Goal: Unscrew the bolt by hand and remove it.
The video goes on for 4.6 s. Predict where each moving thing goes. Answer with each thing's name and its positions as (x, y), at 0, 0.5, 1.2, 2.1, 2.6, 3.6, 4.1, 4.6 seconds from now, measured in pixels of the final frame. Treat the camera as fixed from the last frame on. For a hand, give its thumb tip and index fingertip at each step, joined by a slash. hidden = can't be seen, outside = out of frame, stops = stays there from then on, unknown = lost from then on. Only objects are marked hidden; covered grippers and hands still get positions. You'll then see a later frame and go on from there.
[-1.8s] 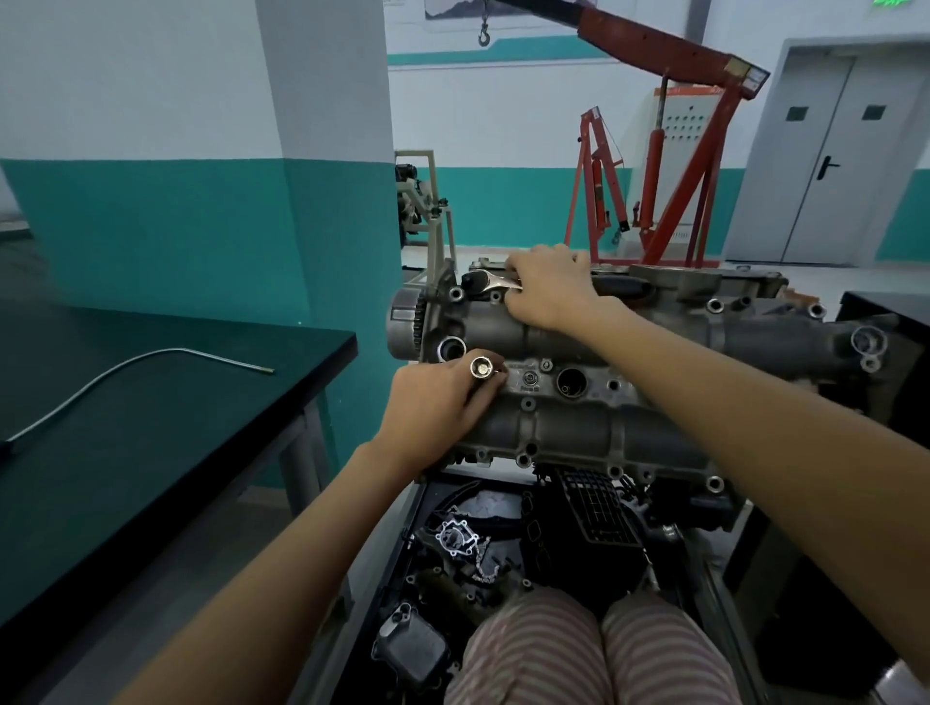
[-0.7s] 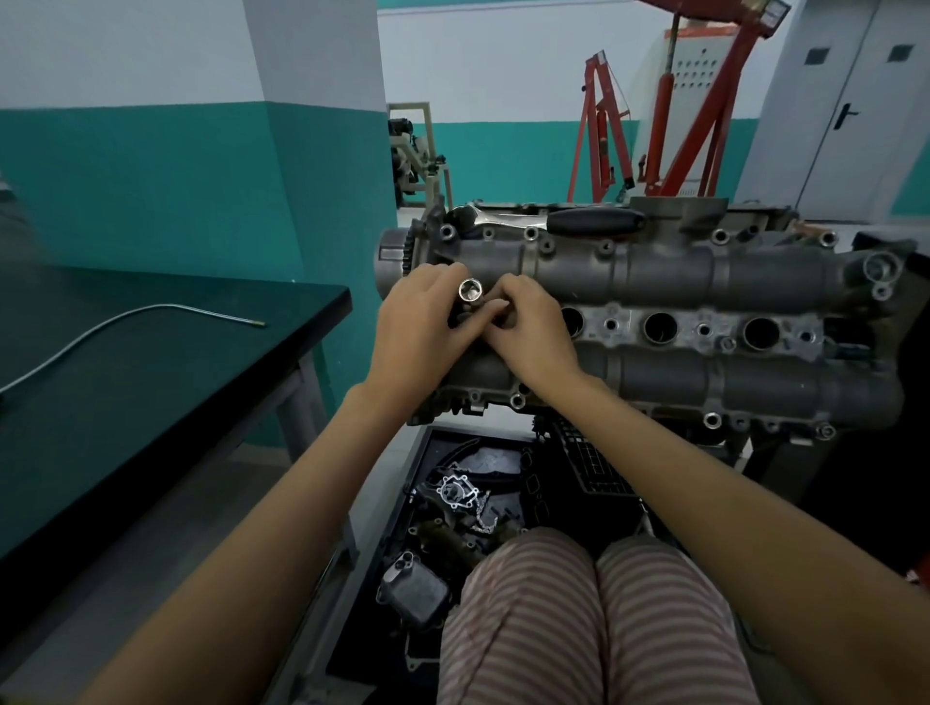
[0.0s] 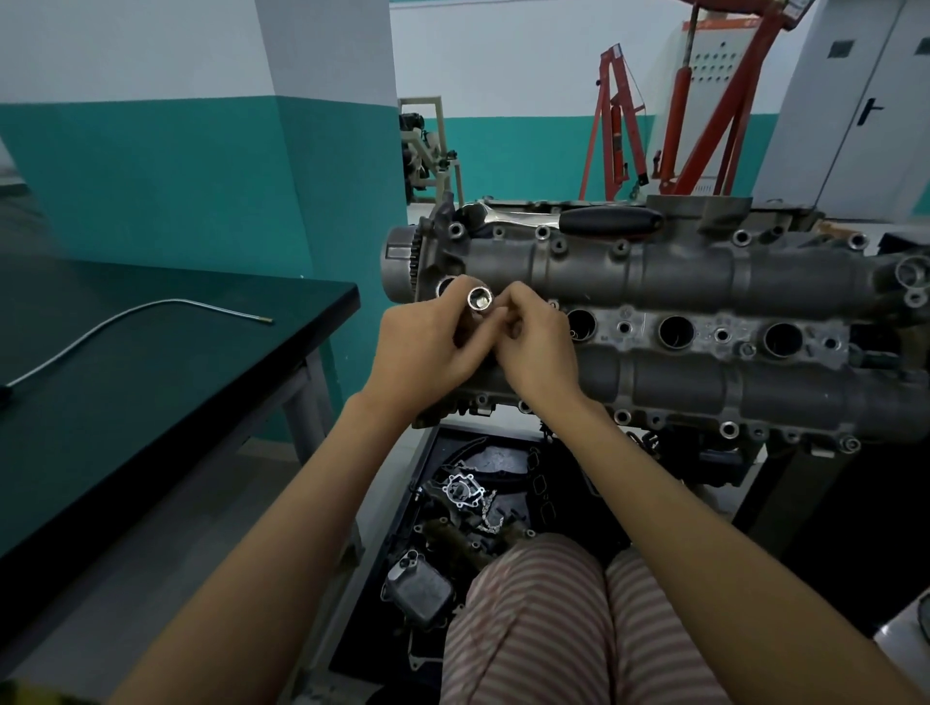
left hand: (502, 303)/(483, 301) (509, 300)/(464, 309) (494, 298)/(476, 293) (501, 296)/(472, 294) (491, 294)/(471, 289) (483, 293)/(469, 281) (484, 294)/(468, 288) (487, 295)/(468, 290)
right hand: (485, 319)/(492, 323) (475, 322)/(486, 302) (485, 314)/(479, 308) (485, 314)/(495, 320) (483, 314)/(483, 312) (490, 311)/(479, 292) stops

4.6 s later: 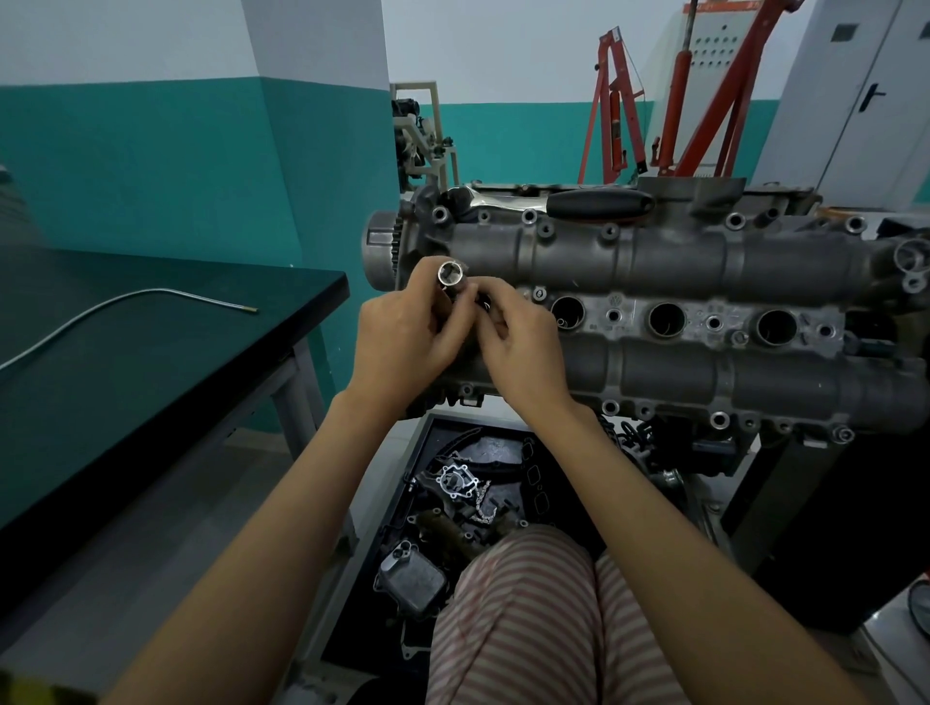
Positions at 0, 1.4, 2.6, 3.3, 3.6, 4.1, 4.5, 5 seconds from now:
left hand: (469, 281)/(450, 276) (466, 280)/(453, 271) (470, 281)/(454, 272) (480, 274)/(458, 286) (472, 287)/(468, 289) (483, 280)/(456, 288) (471, 283)/(465, 279) (467, 280)/(463, 269)
right hand: (472, 298)/(461, 279) (468, 302)/(462, 272) (469, 300)/(456, 282) (460, 306)/(473, 303) (462, 308)/(468, 306) (461, 299)/(476, 306) (470, 300)/(462, 268) (470, 299)/(459, 282)

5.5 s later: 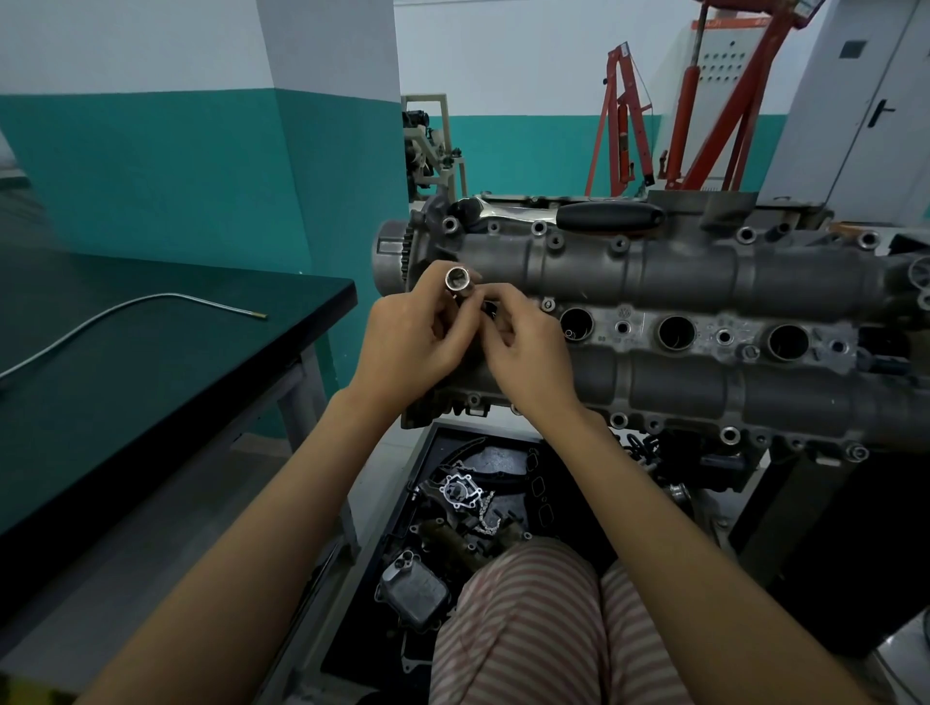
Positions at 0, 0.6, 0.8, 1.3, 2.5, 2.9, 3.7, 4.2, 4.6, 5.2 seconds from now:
left hand: (476, 289)/(467, 281) (482, 289)/(455, 290) (492, 294)/(457, 299) (492, 296)/(462, 296) (484, 295)/(477, 281) (492, 293)/(452, 305) (476, 291)/(460, 289) (478, 288)/(459, 288) (486, 292)/(461, 293) (483, 291)/(456, 297)
right hand: (477, 308)/(469, 292) (471, 310)/(478, 290) (473, 311)/(487, 314) (475, 311)/(475, 308) (480, 310)/(471, 296) (474, 310)/(490, 310) (476, 309)/(470, 284) (480, 305)/(466, 286) (482, 307)/(475, 299) (481, 310)/(479, 305)

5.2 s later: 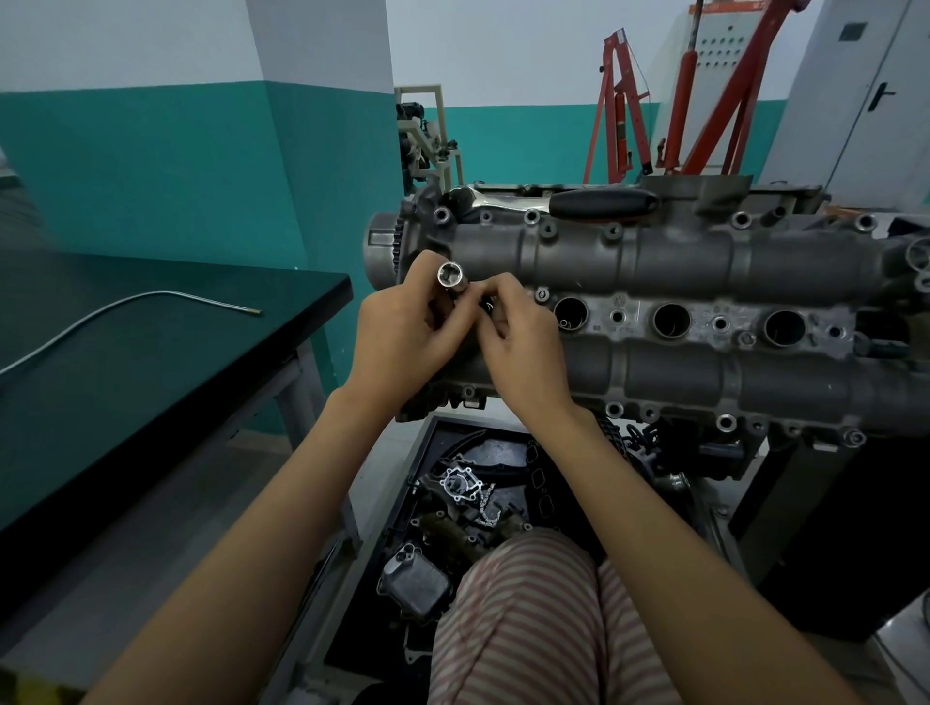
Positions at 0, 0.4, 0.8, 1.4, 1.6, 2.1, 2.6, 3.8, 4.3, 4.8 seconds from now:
right hand: (474, 301)/(472, 296) (472, 299)/(464, 281) (474, 302)/(471, 300) (474, 300)/(467, 292) (466, 301)/(469, 279) (473, 298)/(460, 281) (474, 301)/(478, 301) stops

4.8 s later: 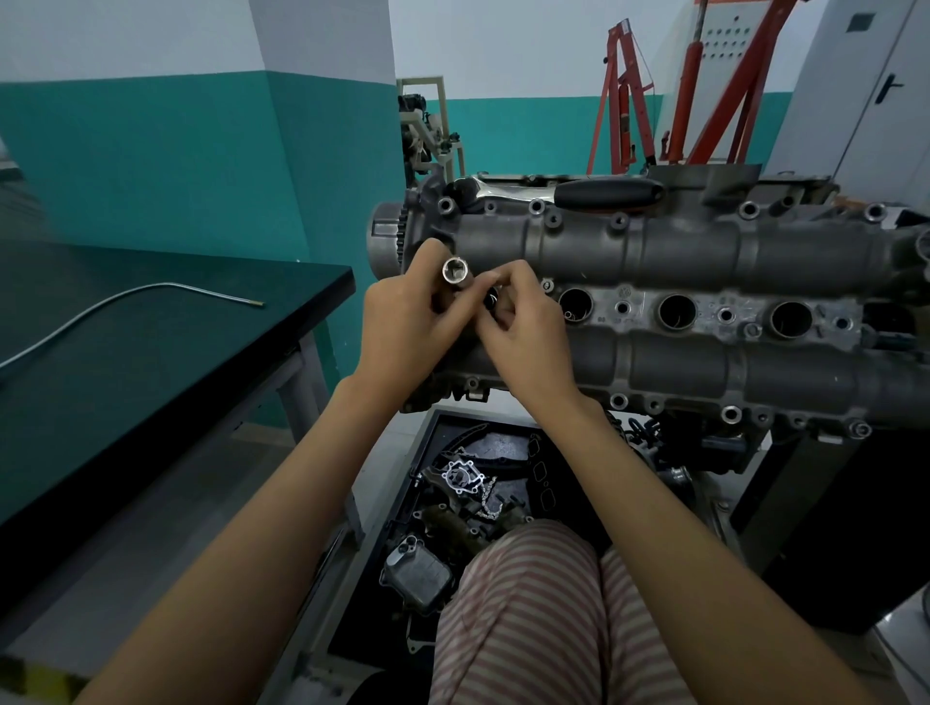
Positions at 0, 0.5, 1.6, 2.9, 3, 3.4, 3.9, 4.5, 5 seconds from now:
left hand: (486, 271)/(445, 283) (490, 274)/(455, 269) (471, 271)/(462, 269) (482, 277)/(446, 290) (486, 277)/(447, 288) (477, 275)/(444, 285) (489, 270)/(445, 285) (476, 274)/(454, 285) (482, 279)/(454, 285)
right hand: (467, 295)/(482, 287) (471, 295)/(483, 295) (477, 292)/(470, 280) (462, 296)/(475, 278) (470, 293)/(475, 290) (468, 293)/(475, 265) (469, 297)/(483, 287) (477, 291)/(472, 281) (473, 291)/(480, 294)

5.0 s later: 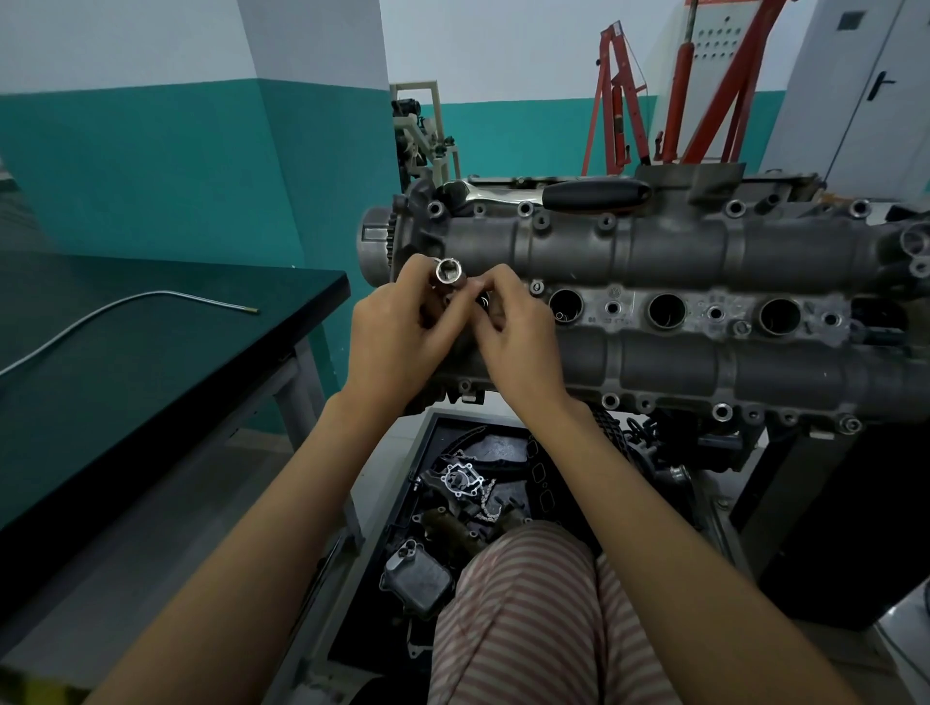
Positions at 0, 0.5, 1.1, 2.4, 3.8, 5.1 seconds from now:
right hand: (463, 294)/(470, 296) (462, 296)/(471, 288) (465, 294)/(465, 294) (457, 296)/(462, 268) (469, 291)/(462, 276) (460, 297)/(466, 291)

